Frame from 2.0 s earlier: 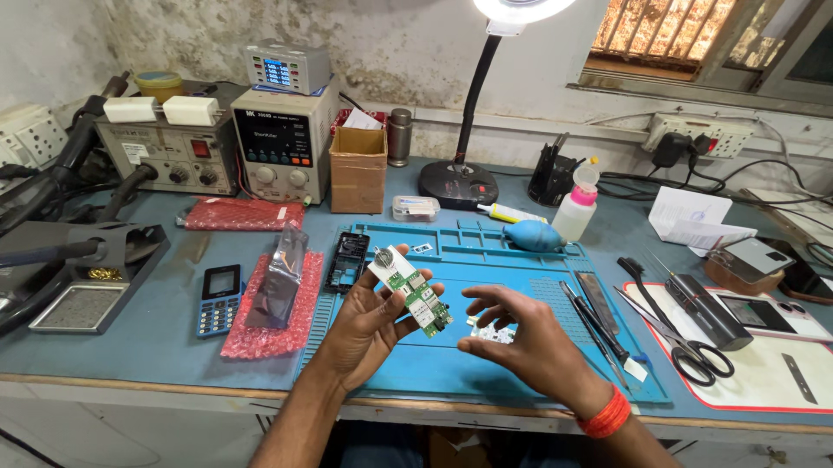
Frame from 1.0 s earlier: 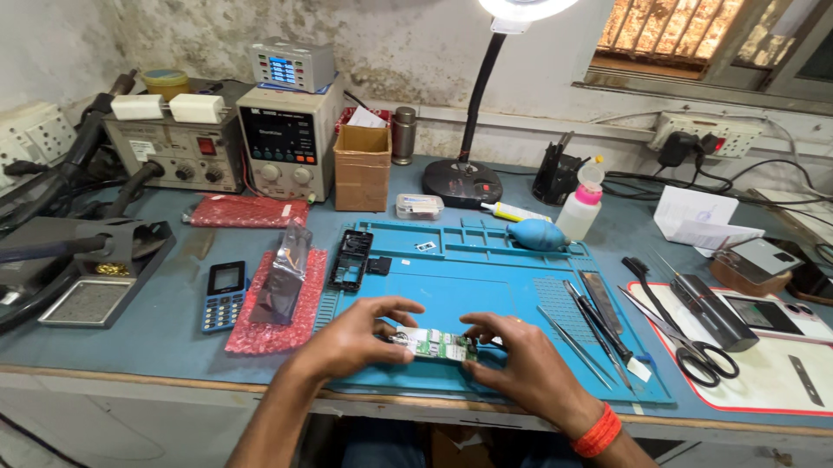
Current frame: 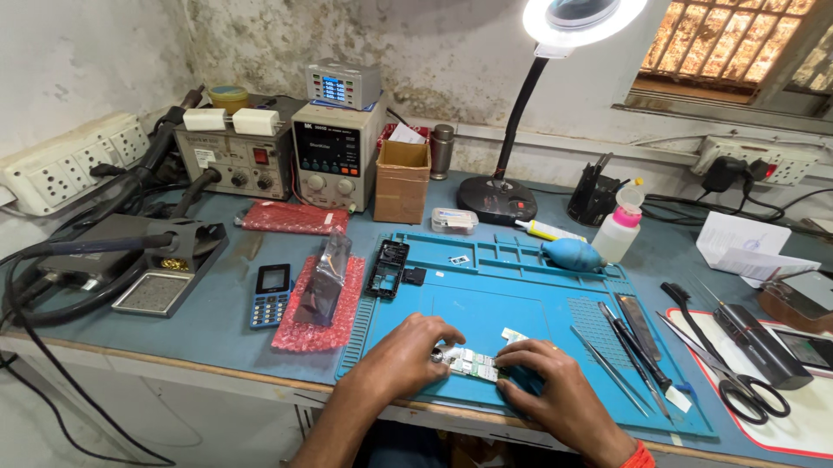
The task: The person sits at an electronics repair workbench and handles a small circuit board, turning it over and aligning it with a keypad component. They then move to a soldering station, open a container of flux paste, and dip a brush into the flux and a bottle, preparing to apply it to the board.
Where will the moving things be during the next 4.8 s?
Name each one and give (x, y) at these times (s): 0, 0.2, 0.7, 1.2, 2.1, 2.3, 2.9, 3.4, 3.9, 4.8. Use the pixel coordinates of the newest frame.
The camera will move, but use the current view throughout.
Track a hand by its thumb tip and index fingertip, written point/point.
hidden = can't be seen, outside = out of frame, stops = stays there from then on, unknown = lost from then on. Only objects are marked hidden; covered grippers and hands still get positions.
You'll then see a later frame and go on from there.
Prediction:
left hand: (444, 372)/(461, 341) (449, 367)/(464, 341) (453, 363)/(467, 338) (454, 364)/(469, 345) (451, 360)/(472, 339) (457, 361)/(476, 339) (56, 275)/(55, 269) (126, 257)/(112, 256) (113, 271)/(113, 258) (62, 286)/(60, 294)
right hand: (500, 388)/(499, 365) (499, 388)/(500, 365) (494, 383)/(498, 357) (498, 381)/(497, 353) (496, 382)/(493, 354) (500, 385)/(495, 358) (298, 258)/(291, 242) (196, 226)/(190, 219) (195, 244)/(185, 237) (201, 251)/(188, 244)

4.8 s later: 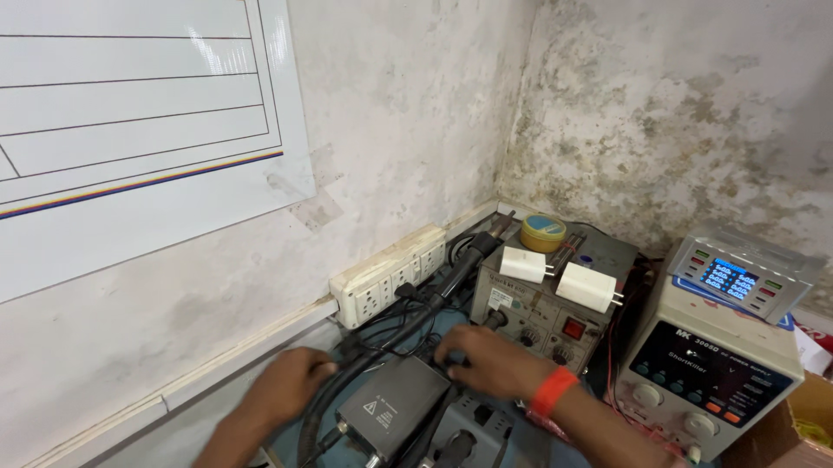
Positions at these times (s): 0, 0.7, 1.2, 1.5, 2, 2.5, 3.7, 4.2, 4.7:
black power plug with cord: hidden (208, 256) (150, 273) (108, 286) (307, 310) (378, 305) (358, 332) (373, 308) (406, 278)
left hand: (334, 369)/(328, 370) (160, 298)/(184, 305) (87, 333)/(118, 333) (17, 350)/(61, 343) (291, 369)/(301, 358) (355, 341)/(365, 333) (349, 347)/(345, 356) (363, 346)/(363, 347) (392, 359)/(376, 322)
right hand: (454, 380)/(442, 363) (529, 461)/(472, 401) (523, 427)/(482, 385) (519, 422)/(487, 391) (419, 371)/(412, 338) (401, 289)/(400, 289) (384, 311)/(389, 327) (380, 311)/(392, 332) (403, 287)/(410, 289)

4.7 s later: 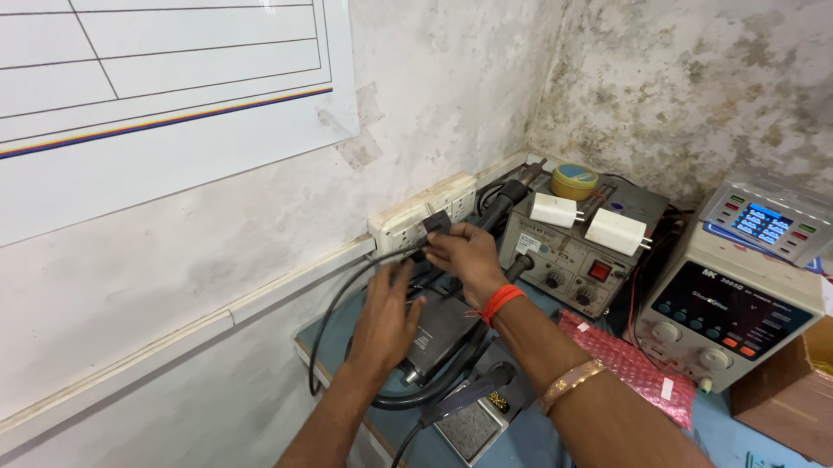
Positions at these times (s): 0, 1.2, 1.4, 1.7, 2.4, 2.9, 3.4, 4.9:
black power plug with cord: (436, 226) (409, 251) stops
left hand: (423, 299)/(408, 266) (412, 310)/(421, 298) (410, 313)/(419, 297) (414, 316)/(422, 297) (414, 316)/(423, 294) (413, 325)/(419, 290) (413, 325)/(418, 293) (433, 315)/(437, 285)
right hand: (432, 235)/(438, 238) (408, 268)/(426, 257) (406, 266)/(425, 256) (414, 268)/(423, 258) (414, 260)/(426, 254) (461, 307)/(469, 301) (463, 303)/(472, 289) (515, 293)/(517, 299)

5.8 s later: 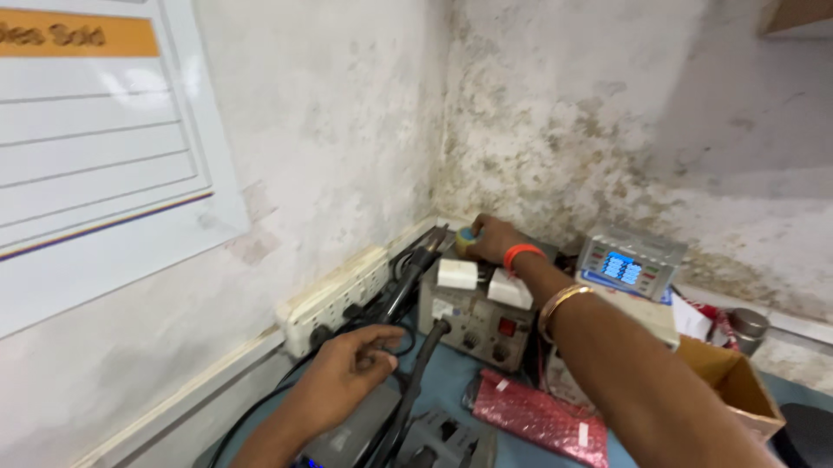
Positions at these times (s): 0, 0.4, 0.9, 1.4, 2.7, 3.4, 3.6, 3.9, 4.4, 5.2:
yellow flux paste jar: (467, 243) (477, 233) (462, 244) (456, 249) outside outside outside outside outside outside
yellow jar lid with blue label: (467, 234) (477, 222) (463, 232) (458, 243) outside outside outside outside outside outside
small solder wire spool: hidden hidden hidden (498, 243) outside outside outside outside outside hidden
left hand: (391, 361)/(399, 338) (480, 257)/(470, 187) (472, 259)/(459, 225) (465, 272)/(452, 238) outside outside outside outside/(772, 464) outside outside/(821, 466)
right hand: (451, 253)/(466, 230) (474, 233)/(486, 219) (490, 268)/(498, 258) (493, 243)/(496, 236) outside outside outside outside outside outside

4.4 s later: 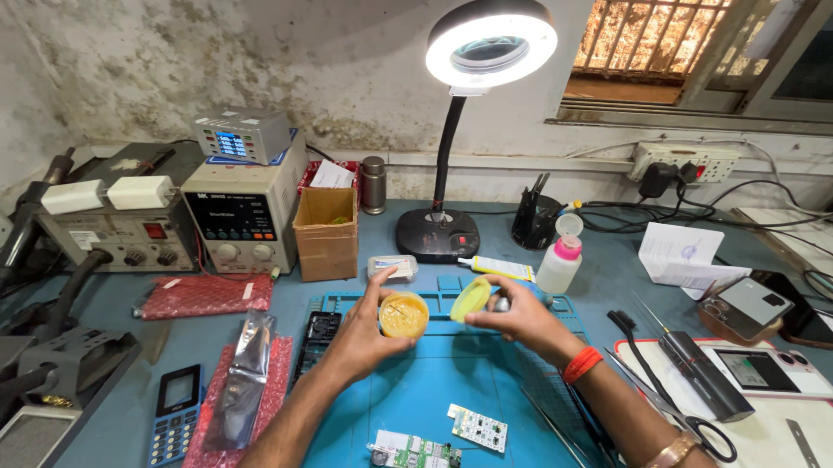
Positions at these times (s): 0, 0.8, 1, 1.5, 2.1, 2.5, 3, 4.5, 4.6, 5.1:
yellow flux paste jar: (404, 316) (418, 299) (411, 290) (423, 300) stops
small solder wire spool: (500, 303) hidden hidden hidden (460, 348) (454, 348) (444, 337) (415, 349) (410, 350) (282, 359)
left hand: (412, 344)/(395, 266) (428, 322)/(412, 251) (421, 314)/(401, 242) (429, 326)/(420, 258) (456, 371)/(454, 324) (448, 363)/(447, 335) (437, 342)/(437, 329) (424, 362)/(424, 336) (419, 364)/(419, 336) (298, 371)/(292, 345)
right hand: (469, 320)/(472, 288) (478, 334)/(495, 290) (450, 324)/(474, 291) (466, 324)/(490, 278) (466, 360)/(455, 334) (470, 349)/(455, 335) (473, 334)/(469, 329) (449, 350)/(451, 336) (443, 350)/(446, 336) (396, 371)/(395, 363)

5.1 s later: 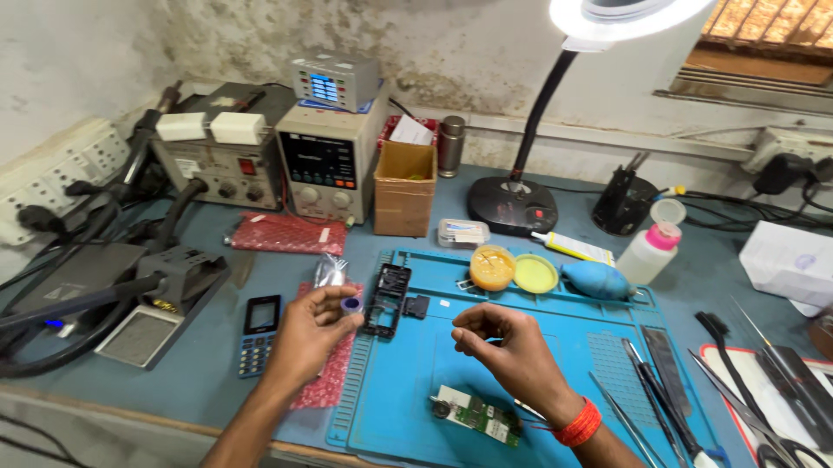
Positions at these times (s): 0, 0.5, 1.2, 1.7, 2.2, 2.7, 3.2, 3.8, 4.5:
white bottle with pink top: (647, 255) (647, 255) (647, 255) (647, 255) (647, 255) (647, 255) (642, 256) (647, 270) (498, 324)
thin black brush: (668, 409) (668, 409) (668, 409) (668, 409) (668, 409) (668, 409) (708, 350) (757, 280) (583, 260)
left hand: (361, 320)/(357, 295) (356, 305)/(347, 286) (187, 348)/(131, 317) (190, 361)/(180, 352) (239, 367)/(229, 346) (576, 337)/(578, 316) (655, 278)/(630, 215) (658, 292)/(644, 245) (523, 347)/(494, 297)
right hand: (458, 335)/(457, 328) (423, 341)/(425, 337) (426, 348)/(424, 343) (386, 349)/(388, 344) (398, 384)/(398, 376) (651, 350)/(663, 349) (625, 357)/(638, 368) (734, 284)/(726, 287) (561, 263)/(563, 256)

